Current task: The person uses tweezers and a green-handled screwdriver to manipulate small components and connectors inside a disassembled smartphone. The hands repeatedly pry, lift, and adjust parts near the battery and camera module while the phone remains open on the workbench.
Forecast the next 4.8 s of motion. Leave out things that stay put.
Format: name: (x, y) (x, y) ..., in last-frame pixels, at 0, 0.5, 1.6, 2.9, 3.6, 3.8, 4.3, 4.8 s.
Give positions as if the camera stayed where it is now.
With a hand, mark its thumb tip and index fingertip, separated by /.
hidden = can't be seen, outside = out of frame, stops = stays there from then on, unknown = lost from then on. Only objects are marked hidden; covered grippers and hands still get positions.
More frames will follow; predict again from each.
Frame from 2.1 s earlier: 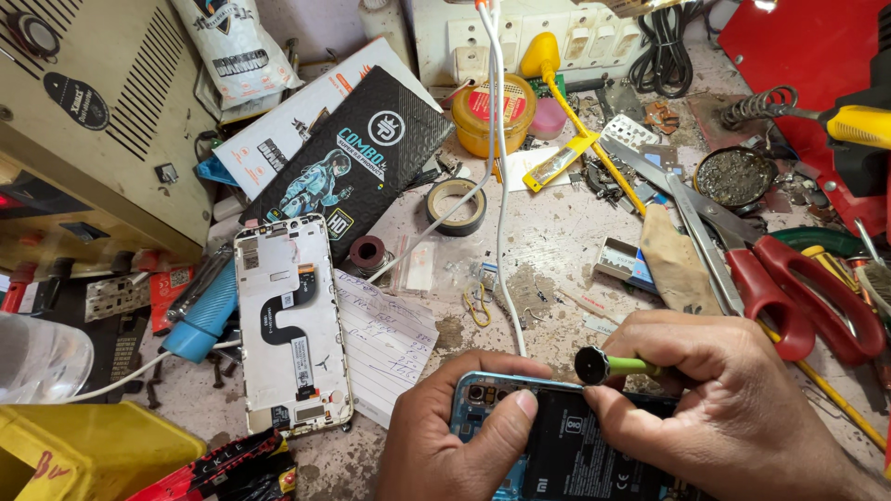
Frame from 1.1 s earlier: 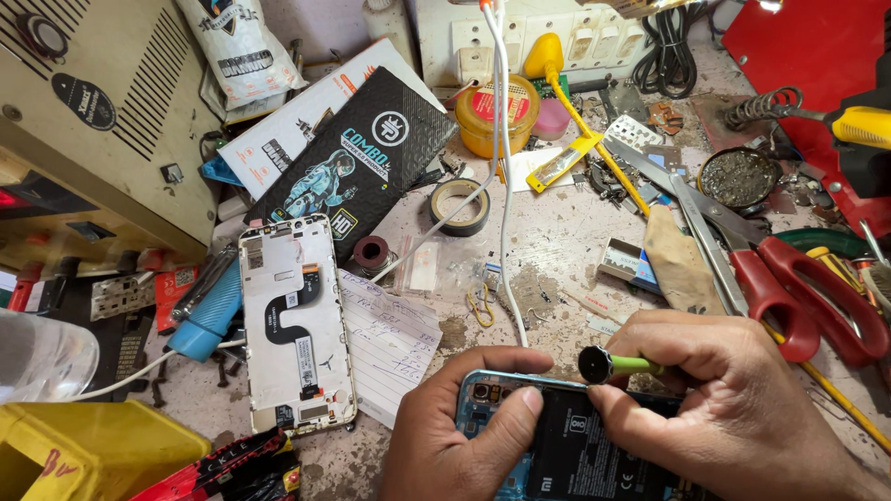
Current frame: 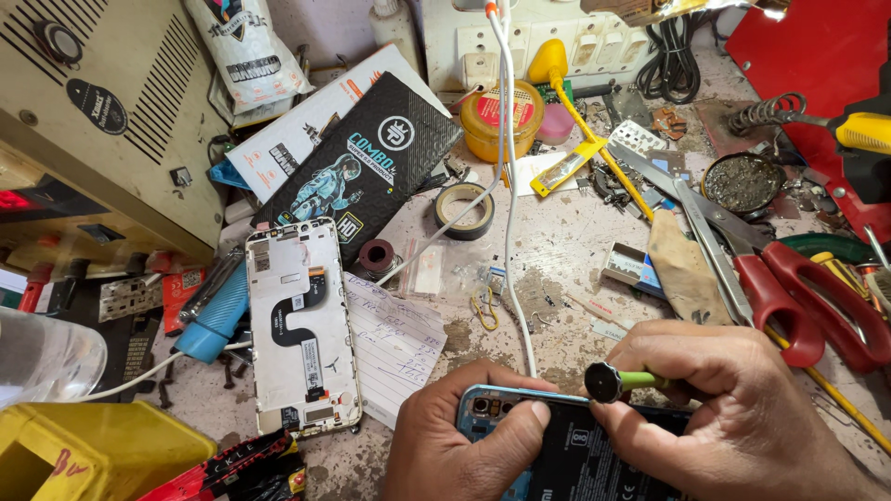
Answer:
green-handled screwdriver: (633, 380) (633, 384) (623, 407) (721, 370) (710, 407) (713, 415) (701, 450) (710, 436)
left hand: (539, 413)/(546, 403) (536, 415)/(544, 405) (536, 402)/(548, 383) stops
right hand: (608, 420)/(616, 406) (610, 421)/(609, 396) (606, 421)/(592, 383) (655, 381)/(634, 372) (634, 417)/(648, 396) (625, 417)/(646, 394) (622, 425)/(637, 414) (621, 414)/(636, 394)

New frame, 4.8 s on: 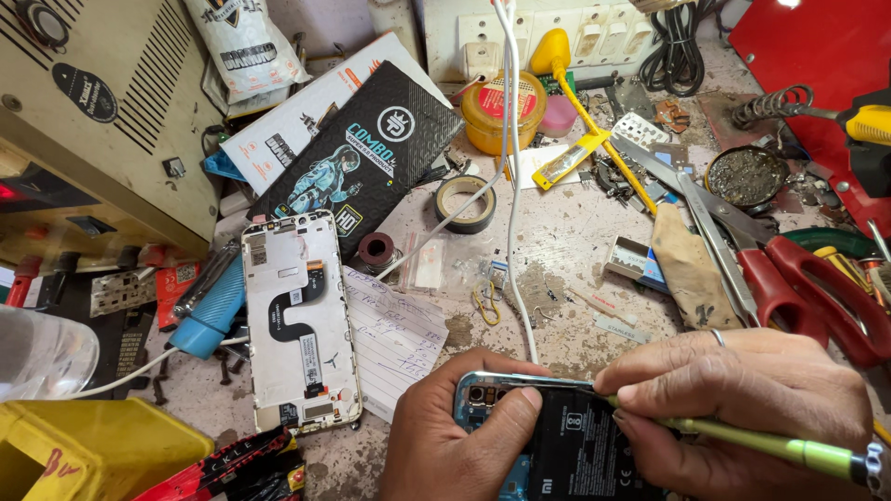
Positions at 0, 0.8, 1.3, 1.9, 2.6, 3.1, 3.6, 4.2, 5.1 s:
green-handled screwdriver: (713, 430) (714, 429) (718, 432) (722, 426) (720, 401) (715, 385) (711, 407) (711, 391) (711, 403)
left hand: (530, 395)/(543, 378) (539, 403)/(541, 379) (545, 393)/(539, 378) (548, 399)/(538, 390) (547, 401)/(533, 392) (536, 393)/(522, 381) (541, 383)/(524, 377) (536, 391)/(523, 382) (544, 387)/(523, 387)
right hand: (622, 408)/(638, 389) (621, 408)/(637, 389) (623, 410)/(637, 391) (632, 424)/(637, 388) (642, 408)/(657, 391) (635, 403)/(648, 380) (621, 408)/(648, 384) (629, 406)/(645, 378) (621, 411)/(645, 382)

